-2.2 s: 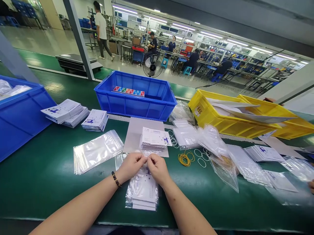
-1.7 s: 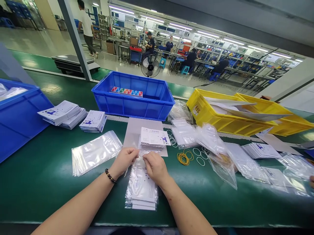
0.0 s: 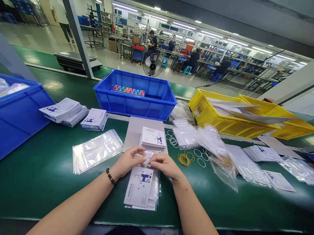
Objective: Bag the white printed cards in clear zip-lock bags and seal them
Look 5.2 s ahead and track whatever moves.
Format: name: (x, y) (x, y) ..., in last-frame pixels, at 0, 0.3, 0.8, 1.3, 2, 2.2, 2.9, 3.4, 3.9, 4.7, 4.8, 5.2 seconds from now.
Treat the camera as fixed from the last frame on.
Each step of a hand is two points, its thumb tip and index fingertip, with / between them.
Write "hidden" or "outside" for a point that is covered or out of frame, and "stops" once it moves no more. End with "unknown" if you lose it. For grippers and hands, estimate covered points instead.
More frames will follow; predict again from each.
clear zip-lock bag: hidden hidden hidden (96, 150) (126, 161) (130, 162) (139, 171) (138, 175) (139, 175) (140, 182) stops
white printed card: (154, 137) (154, 137) (154, 137) (154, 137) (154, 137) (154, 137) (154, 137) (154, 137) (154, 137) (154, 136) (154, 136) (162, 136)
left hand: (146, 158)/(146, 156) (146, 159)/(142, 162) (146, 160)/(145, 163) (119, 147)/(120, 137) (145, 164)/(145, 170) (144, 153)/(141, 162) (145, 155)/(142, 160) (145, 160)/(138, 167) (141, 153)/(142, 153) (141, 164)/(137, 167) (142, 163)/(139, 166) (142, 164)/(140, 167)
right hand: (149, 163)/(149, 165) (150, 161)/(149, 159) (148, 159)/(149, 164) (154, 153)/(151, 150) (145, 156)/(139, 153) (148, 158)/(141, 150) (145, 158)/(140, 158) (150, 155)/(149, 162) (148, 159)/(144, 162) (161, 145)/(165, 136) (162, 144)/(165, 136) (171, 142)/(171, 136)

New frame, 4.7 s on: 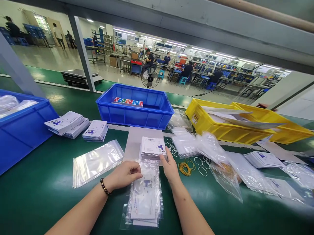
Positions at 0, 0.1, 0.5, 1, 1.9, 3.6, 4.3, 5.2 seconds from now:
clear zip-lock bag: (141, 195) (140, 195) (141, 195) (144, 190) (144, 193) (140, 200) outside hidden
white printed card: (154, 146) (154, 146) (161, 145) (149, 183) (144, 199) (140, 205) outside hidden
stack of bagged cards: (146, 199) (146, 199) (146, 199) (146, 199) (146, 199) (144, 213) outside (161, 188)
left hand: (141, 174)/(137, 177) (142, 174)/(139, 177) (143, 175)/(140, 178) (145, 171)/(143, 175) (146, 168)/(142, 172) unknown
right hand: (161, 154)/(164, 145) (161, 153)/(164, 145) (170, 151)/(170, 145) (157, 162)/(155, 164) (151, 169)/(154, 172) (145, 181)/(144, 178) (147, 207)/(139, 203) (162, 190)/(172, 167)

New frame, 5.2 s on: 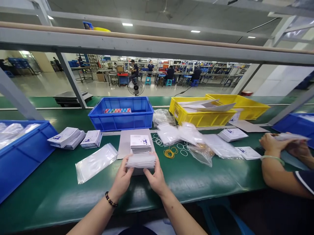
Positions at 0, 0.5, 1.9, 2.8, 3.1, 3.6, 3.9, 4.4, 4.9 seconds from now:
stack of bagged cards: (141, 162) (143, 159) (143, 158) (138, 118) (134, 122) (136, 127) stops
left hand: (133, 163)/(133, 154) (136, 160)/(132, 150) (139, 159)/(139, 152) (132, 116)/(131, 116) (131, 118)/(130, 118) (131, 121)/(126, 117) (133, 126)/(131, 124) stops
right hand: (146, 168)/(153, 151) (149, 164)/(155, 148) (147, 160)/(147, 150) (140, 127)/(141, 125) (135, 127)/(138, 126) (138, 119)/(140, 120) (138, 119)/(139, 120) (137, 123)/(137, 120) (136, 124)/(136, 122)

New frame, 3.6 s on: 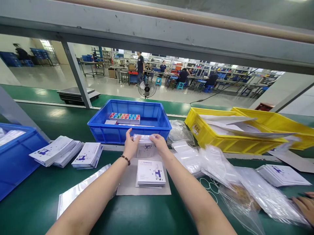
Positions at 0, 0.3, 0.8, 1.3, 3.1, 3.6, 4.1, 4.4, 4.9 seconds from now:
left hand: (140, 137)/(133, 130) (141, 144)/(139, 141) (142, 139)/(138, 136) (141, 139)/(138, 137) (117, 156)/(119, 154) (128, 178)/(132, 173) (128, 175)/(135, 172) (122, 181)/(126, 179) (102, 200)/(99, 211)
right hand: (149, 136)/(151, 135) (149, 135)/(149, 137) (146, 139)/(147, 135) (145, 140)/(146, 136) (163, 147)/(161, 146) unknown

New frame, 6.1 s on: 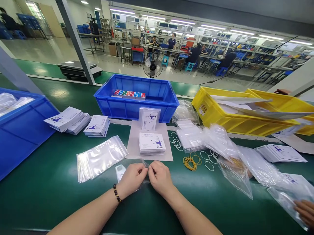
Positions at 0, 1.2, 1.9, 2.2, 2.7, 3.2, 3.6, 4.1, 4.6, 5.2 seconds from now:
clear zip-lock bag: (130, 176) (141, 203) (149, 196) (148, 194) (146, 194) (143, 193) (144, 200) stops
white printed card: (152, 141) (156, 141) (150, 199) (149, 197) (147, 198) (144, 197) (145, 202) stops
clear zip-lock bag: hidden hidden hidden hidden hidden (101, 156) (100, 156) (102, 155) (127, 185) (136, 179)
left hand: (148, 169)/(141, 177) (145, 174)/(143, 179) (149, 168)/(148, 174) (149, 169)/(145, 170) (147, 169)/(145, 172) (122, 153)/(120, 158) (116, 155)/(113, 161) (111, 152)/(110, 157) (144, 176)/(137, 184) (147, 162)/(142, 171)
right hand: (152, 165)/(151, 173) (164, 144)/(163, 139) (154, 174)/(154, 175) (153, 174)/(152, 173) (150, 169)/(153, 171) (151, 163)/(150, 164) (145, 167)/(145, 174) (144, 168)/(144, 175) (143, 168)/(139, 164) (147, 165)/(146, 171)

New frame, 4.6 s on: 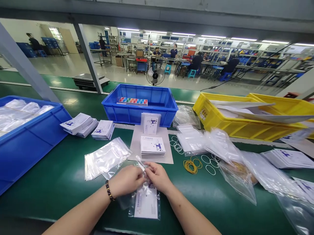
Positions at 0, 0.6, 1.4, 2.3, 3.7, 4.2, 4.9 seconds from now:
clear zip-lock bag: (129, 183) (137, 179) (143, 191) (141, 196) (144, 185) stops
white printed card: (153, 144) (153, 144) (153, 144) (156, 160) (145, 188) stops
left hand: (144, 175)/(138, 182) (148, 163)/(143, 172) (144, 170)/(141, 173) (147, 170)/(146, 174) (133, 156)/(131, 157) (124, 157)/(125, 157) (126, 162)/(126, 158)
right hand: (144, 168)/(141, 165) (148, 166)/(147, 172) (153, 173)/(153, 178) (166, 151)/(166, 148) (152, 163)/(150, 162) (147, 167)/(144, 171) (144, 168)/(141, 169)

